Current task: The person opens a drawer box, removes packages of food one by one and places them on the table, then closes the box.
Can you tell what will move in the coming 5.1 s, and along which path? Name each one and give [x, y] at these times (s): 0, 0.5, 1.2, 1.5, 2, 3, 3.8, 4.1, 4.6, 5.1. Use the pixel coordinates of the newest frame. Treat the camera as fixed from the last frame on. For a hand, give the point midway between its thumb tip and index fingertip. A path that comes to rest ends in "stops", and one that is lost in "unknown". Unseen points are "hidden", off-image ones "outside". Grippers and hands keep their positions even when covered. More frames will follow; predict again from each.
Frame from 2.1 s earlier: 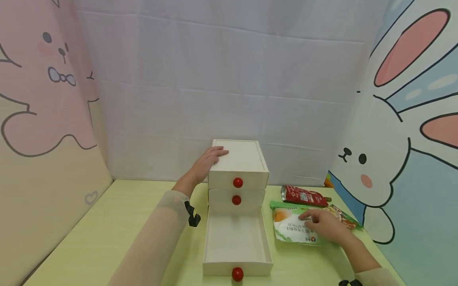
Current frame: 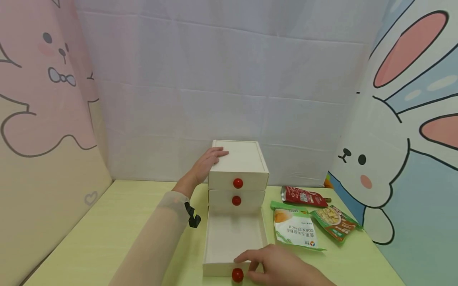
white drawer with red knob: [237, 245] [237, 245] [237, 245] [237, 245] [237, 244] [238, 242] [235, 229] [236, 226] [236, 225] [235, 222]
right hand: [240, 271] [233, 283] [231, 282] [230, 281] [232, 281] [233, 278] [231, 255] [231, 249] [231, 245] [231, 237]

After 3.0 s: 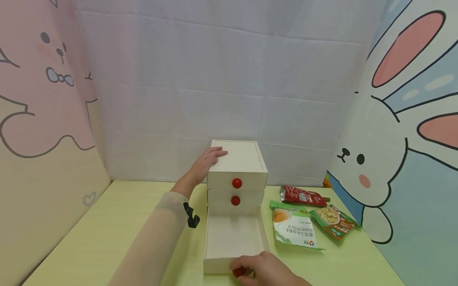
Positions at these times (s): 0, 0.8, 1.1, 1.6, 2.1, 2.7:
white drawer with red knob: [237, 242] [234, 229] [235, 226] [234, 225] [234, 222] [234, 217]
right hand: [232, 278] [230, 255] [230, 249] [230, 245] [230, 237] [230, 226]

